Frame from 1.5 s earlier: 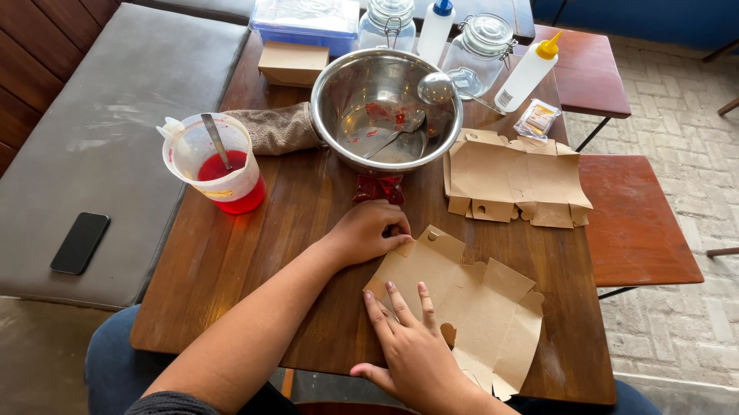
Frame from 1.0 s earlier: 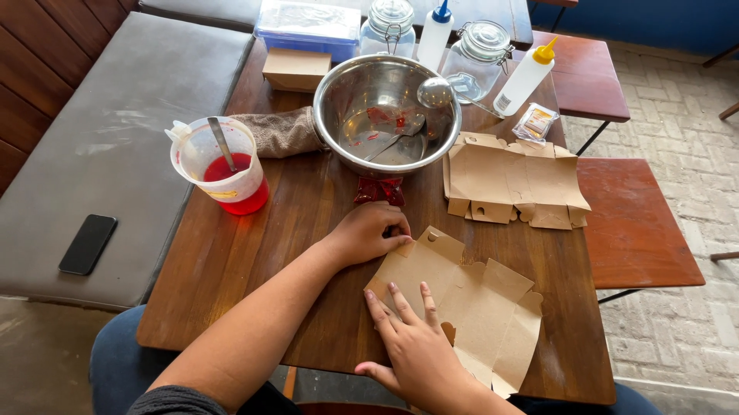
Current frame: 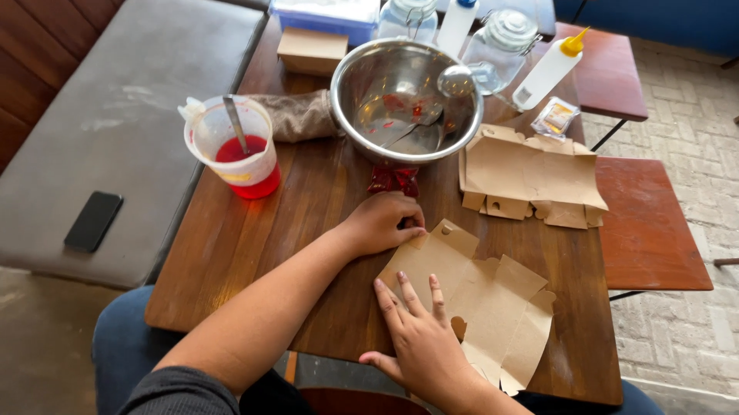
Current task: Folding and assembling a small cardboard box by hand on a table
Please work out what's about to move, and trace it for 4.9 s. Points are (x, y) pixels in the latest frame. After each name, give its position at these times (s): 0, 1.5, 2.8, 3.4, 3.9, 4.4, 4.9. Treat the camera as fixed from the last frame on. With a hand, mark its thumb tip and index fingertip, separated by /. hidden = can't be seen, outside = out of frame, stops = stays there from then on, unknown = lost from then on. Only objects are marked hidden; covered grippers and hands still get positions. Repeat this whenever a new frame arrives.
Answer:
right hand: (355, 358)/(377, 282) (370, 373)/(390, 298) (363, 367)/(384, 289) (366, 369)/(384, 292) (368, 370)/(389, 294) (355, 356)/(374, 282) (368, 373)/(389, 297)

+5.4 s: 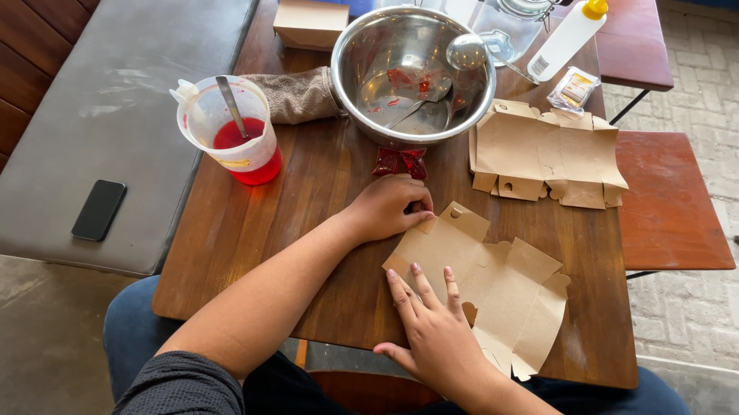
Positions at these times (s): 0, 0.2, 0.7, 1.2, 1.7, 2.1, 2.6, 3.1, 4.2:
right hand: (370, 348)/(389, 272) (364, 341)/(383, 267) (379, 359)/(400, 283) (365, 344)/(386, 269) (377, 354)/(395, 280) (374, 350)/(394, 278) (365, 338)/(381, 267) (373, 345)/(389, 274) (368, 347)/(389, 273)

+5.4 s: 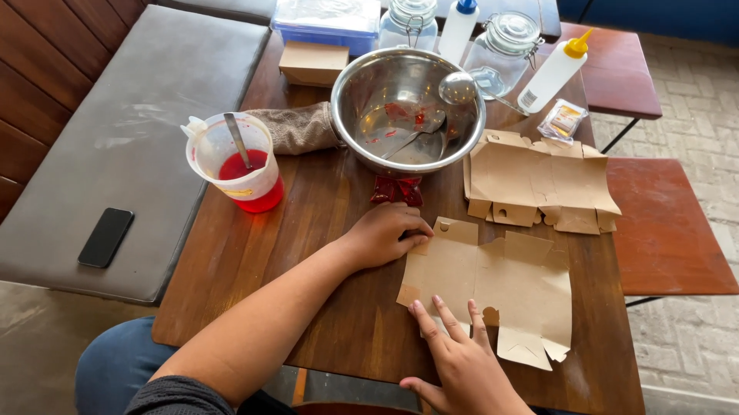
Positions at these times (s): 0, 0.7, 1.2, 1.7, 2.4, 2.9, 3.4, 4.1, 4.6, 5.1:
flat brown cardboard box blank: (483, 285) (484, 282) (455, 259) (404, 257) (393, 277) (352, 298) (345, 298) (340, 302) (341, 307) (345, 299)
left hand: (426, 238)/(429, 236) (424, 238)/(429, 237) (387, 274)/(388, 272) (342, 353)/(354, 335) (366, 347)/(365, 337) (387, 386)/(396, 377) (382, 354)/(395, 325) (396, 383)/(404, 322) (403, 378)/(406, 311) (399, 331)/(401, 311)
right hand: (397, 383)/(415, 307) (387, 371)/(403, 304) (434, 332)/(428, 330) (424, 345)/(425, 340) (431, 353)/(437, 355) (432, 314)/(431, 311) (415, 281)/(425, 275) (405, 337)/(418, 291) (414, 339)/(422, 308) (413, 356)/(422, 312)

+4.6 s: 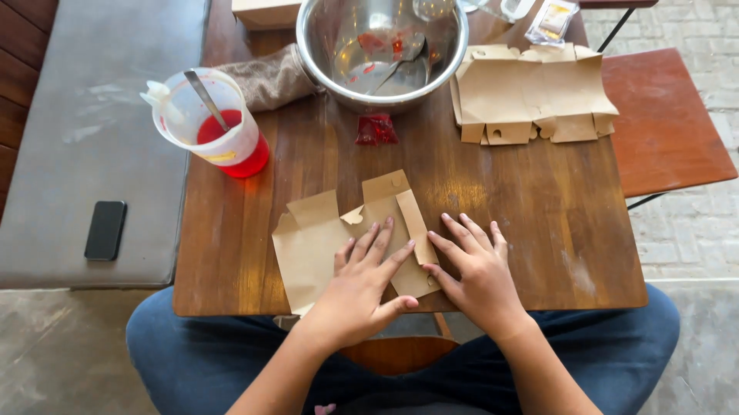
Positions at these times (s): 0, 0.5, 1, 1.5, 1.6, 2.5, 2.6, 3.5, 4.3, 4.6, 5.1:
left hand: (422, 300)/(415, 241) (412, 261)/(411, 243) (416, 266)/(411, 245) (414, 264)/(412, 230) (414, 264)/(414, 230) (421, 274)/(408, 233) (420, 275)/(408, 235) (424, 283)/(407, 227) (422, 266)/(407, 220) stops
right hand: (427, 266)/(431, 236) (429, 281)/(431, 240) (428, 305)/(437, 258) (419, 293)/(431, 245) (414, 287)/(430, 239) (407, 272)/(411, 220) (408, 289)/(417, 227) (396, 253)/(413, 194) (402, 255)/(411, 199) (397, 247)/(409, 191) (431, 287)/(424, 238)

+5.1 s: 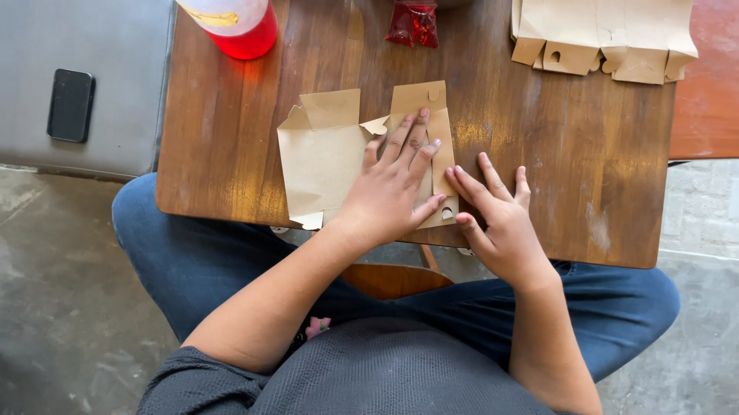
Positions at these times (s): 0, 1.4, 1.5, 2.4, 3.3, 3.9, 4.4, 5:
right hand: (453, 223)/(452, 169) (419, 230)/(454, 166) (416, 221)/(452, 154) (415, 193)/(450, 130) (416, 206)/(453, 146) (416, 173)/(446, 112) (410, 234)/(454, 173) (415, 205)/(452, 149)

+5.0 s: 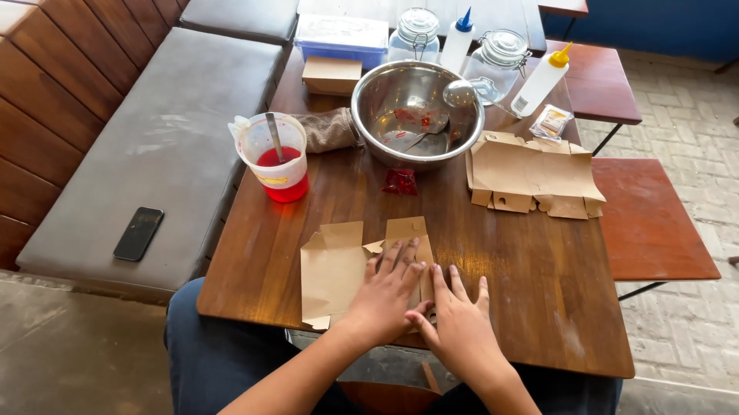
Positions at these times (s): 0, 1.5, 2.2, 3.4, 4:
right hand: (407, 312)/(434, 266) (415, 305)/(433, 257) (418, 312)/(436, 264) (437, 350)/(452, 293) (422, 335)/(438, 286)

